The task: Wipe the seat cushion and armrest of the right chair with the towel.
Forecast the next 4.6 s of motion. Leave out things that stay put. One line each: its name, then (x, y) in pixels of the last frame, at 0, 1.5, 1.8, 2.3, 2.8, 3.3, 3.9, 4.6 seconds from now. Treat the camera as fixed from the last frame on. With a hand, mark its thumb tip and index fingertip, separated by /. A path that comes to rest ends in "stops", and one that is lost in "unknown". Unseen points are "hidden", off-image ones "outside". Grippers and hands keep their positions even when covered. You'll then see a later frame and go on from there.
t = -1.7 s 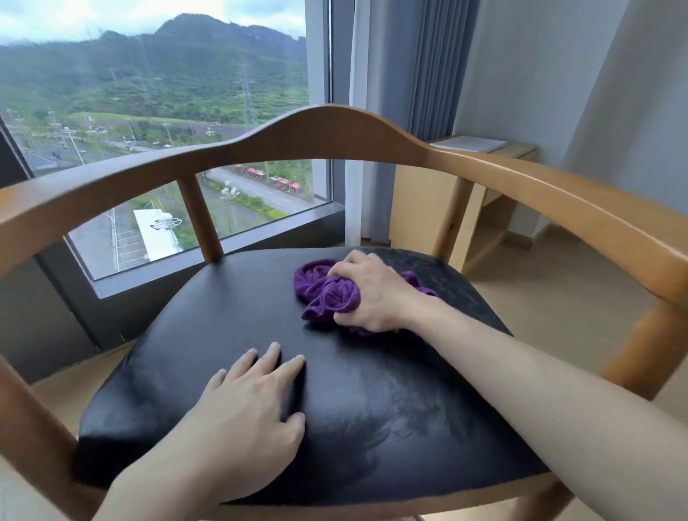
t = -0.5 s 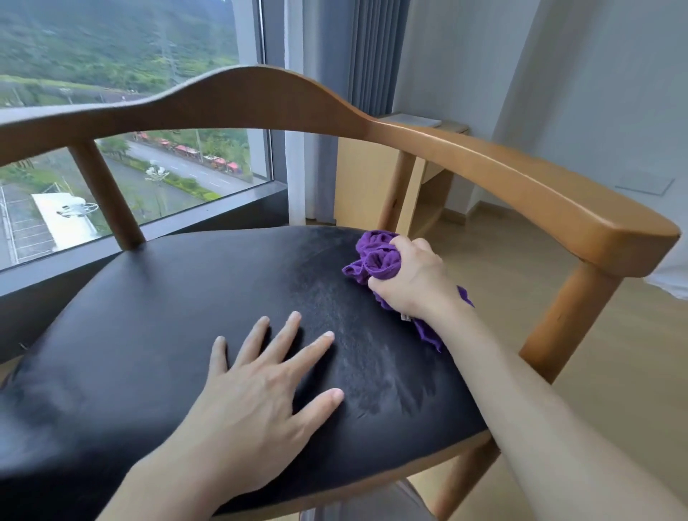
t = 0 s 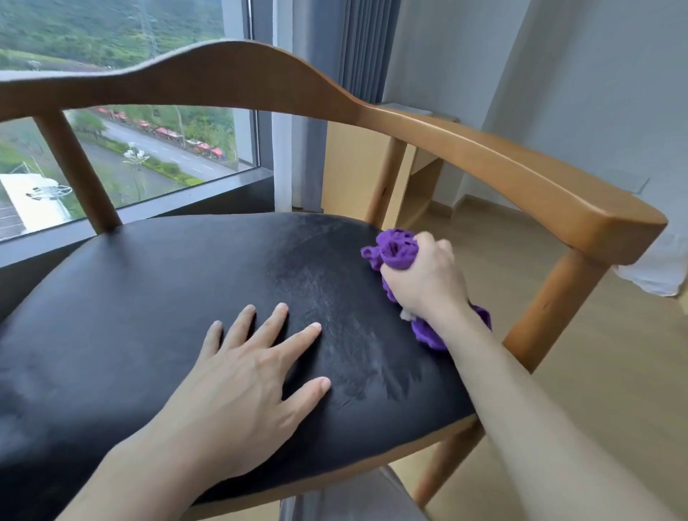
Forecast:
purple towel: (406, 271) (297, 405) (330, 413) (436, 371) (332, 355) (257, 392) (240, 377) (345, 204)
left hand: (324, 379)/(318, 307) (270, 377)/(268, 328) (263, 379)/(269, 328) (374, 412)/(383, 344) (196, 332)/(202, 266) (189, 329)/(193, 319) (148, 355)/(168, 327) (279, 172)/(261, 168)
right hand: (385, 259)/(407, 254) (264, 481)/(311, 380) (319, 466)/(337, 387) (416, 401)/(445, 349) (250, 419)/(272, 354) (263, 382)/(247, 320) (266, 333)/(261, 314) (421, 185)/(395, 90)

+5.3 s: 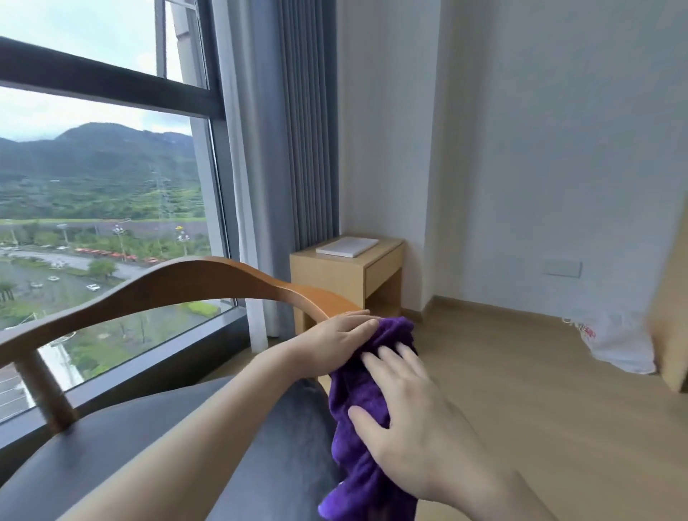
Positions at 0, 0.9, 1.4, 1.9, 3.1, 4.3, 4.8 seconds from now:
purple towel: (365, 408) (360, 384) (359, 369) (351, 368) (309, 332) (275, 311) (174, 299)
left hand: (379, 320)/(388, 323) (343, 292)/(344, 287) (330, 290)/(334, 282) (330, 290)/(333, 284) (269, 351)/(268, 320) (223, 395)/(230, 378) (223, 395)/(229, 378)
right hand: (349, 402)/(353, 342) (340, 367)/(351, 314) (329, 328)/(340, 294) (328, 338)/(334, 285) (307, 308)/(306, 281) (284, 290)/(287, 279) (168, 283)/(164, 260)

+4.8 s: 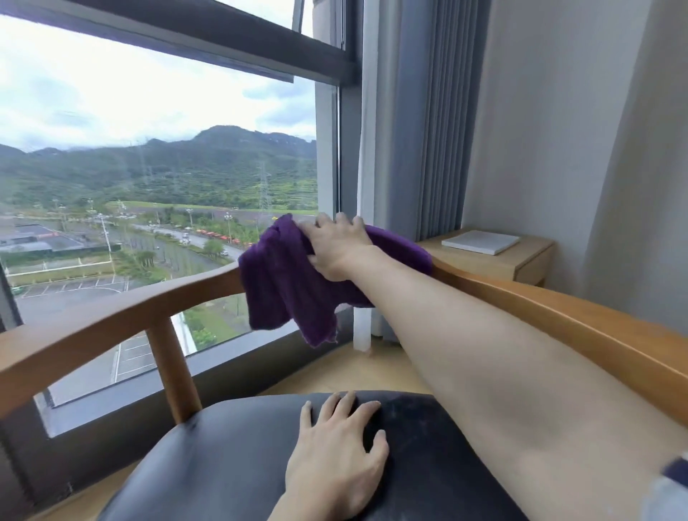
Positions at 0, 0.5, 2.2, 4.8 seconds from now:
purple towel: (312, 277) (331, 274) (344, 278) outside
left hand: (380, 428)/(378, 397) (362, 415)/(374, 406) (286, 448)/(284, 405) unknown
right hand: (308, 256)/(304, 227) (375, 266)/(381, 227) (365, 254)/(374, 225) outside

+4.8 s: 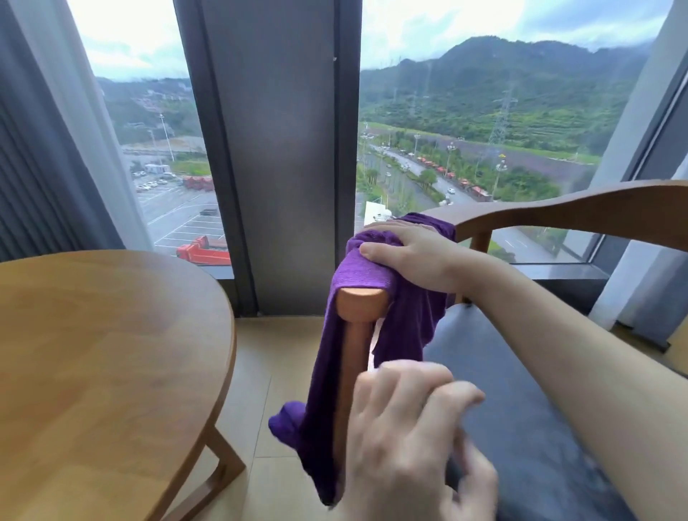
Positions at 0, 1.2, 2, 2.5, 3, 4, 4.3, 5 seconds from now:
purple towel: (376, 301) (432, 266) (476, 263) (527, 255) (544, 251) (661, 260) outside (683, 265)
left hand: (456, 422)/(478, 385) (428, 249)/(429, 212) (487, 222)/(477, 196) (532, 222)/(532, 197) (550, 218)/(540, 213) (673, 232)/(663, 180) outside (514, 228)/(514, 201)
right hand: (359, 243)/(349, 241) (443, 216)/(434, 203) (503, 198)/(499, 200) (554, 190)/(547, 195) (572, 188)/(576, 190) outside outside outside

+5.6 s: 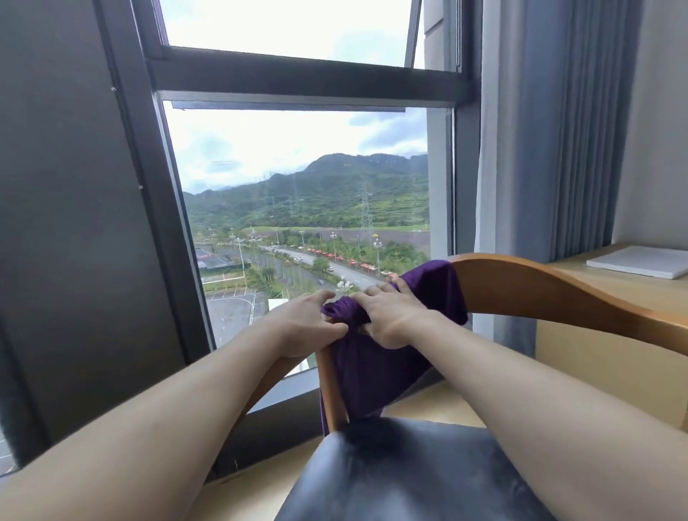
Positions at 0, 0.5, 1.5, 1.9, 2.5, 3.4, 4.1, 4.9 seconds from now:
purple towel: (387, 344) (372, 349) outside outside outside hidden outside outside
left hand: (345, 325)/(336, 293) (247, 339)/(259, 323) (200, 362)/(236, 366) (253, 410)/(270, 403) outside unknown
right hand: (359, 322)/(351, 291) (348, 338)/(325, 298) outside outside outside unknown

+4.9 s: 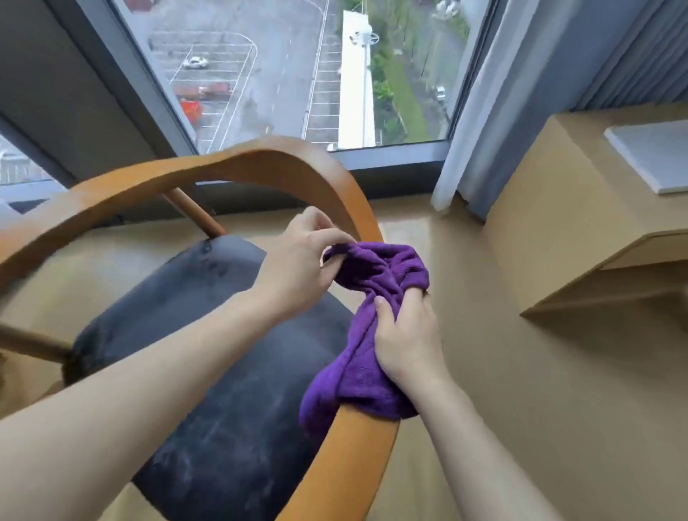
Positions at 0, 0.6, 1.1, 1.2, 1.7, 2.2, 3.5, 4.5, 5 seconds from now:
purple towel: (365, 322) (357, 231) (364, 206) (363, 204) (350, 197) (326, 207) (332, 232) (351, 226) (344, 163)
left hand: (340, 252)/(352, 244) (328, 155)/(324, 150) (335, 153)/(328, 146) (340, 153)/(329, 141) (291, 131)/(283, 129) (288, 118)/(262, 117) (276, 131)/(265, 126) (273, 131)/(266, 130) (274, 131)/(269, 134)
right hand: (381, 297)/(394, 289) (347, 240)/(367, 226) (344, 216)/(360, 200) (345, 211)/(359, 199) (350, 167)/(332, 197) (292, 170)/(290, 190) (305, 186)/(298, 205) (330, 194)/(332, 185) (343, 143)/(357, 143)

